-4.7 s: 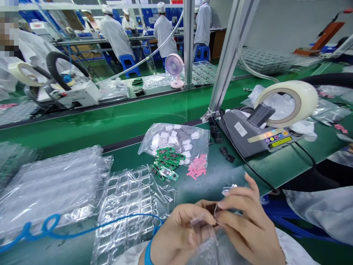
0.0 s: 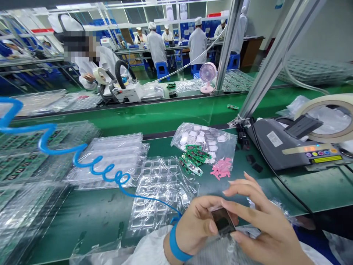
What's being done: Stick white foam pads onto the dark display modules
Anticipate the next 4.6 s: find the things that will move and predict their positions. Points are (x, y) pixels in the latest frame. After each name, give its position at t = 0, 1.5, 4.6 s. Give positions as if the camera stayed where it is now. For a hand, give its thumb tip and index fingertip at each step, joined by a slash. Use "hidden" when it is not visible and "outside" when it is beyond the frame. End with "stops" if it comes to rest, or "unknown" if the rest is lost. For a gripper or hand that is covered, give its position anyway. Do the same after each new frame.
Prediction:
dark display module: (223, 221) (219, 210) hidden
left hand: (219, 228)/(231, 208) (218, 206)/(231, 209) unknown
right hand: (234, 221)/(222, 205) (228, 193)/(222, 201) (230, 155)/(224, 153)

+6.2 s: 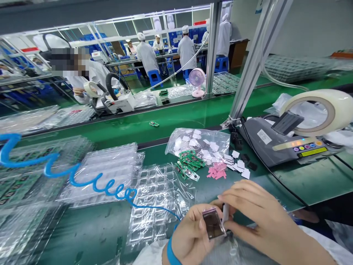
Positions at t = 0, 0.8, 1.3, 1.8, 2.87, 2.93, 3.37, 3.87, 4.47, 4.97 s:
dark display module: (213, 223) hidden hidden (212, 216) (226, 219) (226, 220) (223, 221) (220, 223) (229, 222) (228, 213)
white foam pad: (226, 213) hidden hidden (225, 205) (243, 211) (237, 217) (223, 241) (225, 230) (224, 232) (226, 223)
left hand: (206, 224)/(224, 218) (192, 223)/(213, 196) unknown

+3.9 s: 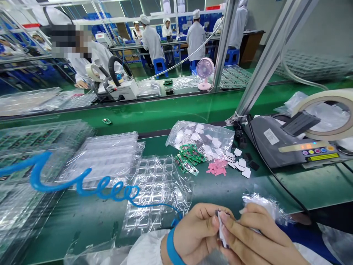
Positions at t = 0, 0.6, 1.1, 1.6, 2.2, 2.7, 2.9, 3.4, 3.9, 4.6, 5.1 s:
dark display module: (218, 221) (228, 221) (227, 211) (227, 203) (222, 197) (214, 196) (214, 196) (197, 225) (183, 199) (200, 213) (205, 211)
white foam pad: (223, 228) (221, 230) (224, 221) (226, 212) (223, 208) (214, 206) (213, 205) hidden hidden (190, 210) (196, 208)
green circuit board: (189, 167) (189, 167) (189, 167) (189, 167) (189, 167) (189, 167) (189, 167) (189, 167) (203, 181) (207, 197) (227, 188)
left hand: (219, 218)/(233, 223) (222, 224)/(224, 206) unknown
right hand: (230, 239)/(214, 230) (237, 252)/(224, 222) (270, 189)/(264, 186) (327, 157)/(317, 162) (238, 201)/(240, 203) (221, 189)/(224, 201) (218, 189)/(221, 200) (200, 173)/(201, 180) (208, 184)/(212, 193) (216, 199)/(210, 196) (233, 194)/(229, 186)

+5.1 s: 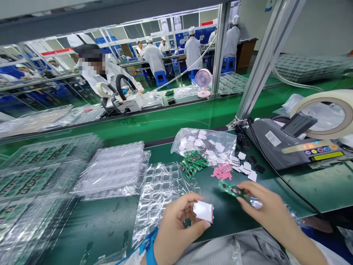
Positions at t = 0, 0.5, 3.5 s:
green circuit board: (233, 191) (205, 220) (159, 120)
left hand: (209, 222)/(204, 202) (225, 240)/(220, 220) (176, 155)/(176, 151)
right hand: (239, 196)/(235, 188) (228, 235)/(210, 219) (205, 219)/(195, 214)

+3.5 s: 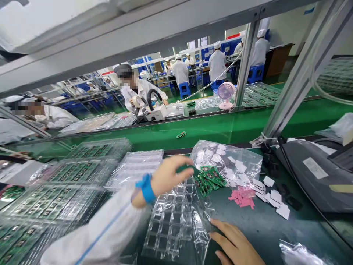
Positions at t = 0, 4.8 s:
right hand: (220, 249)/(208, 239) outside

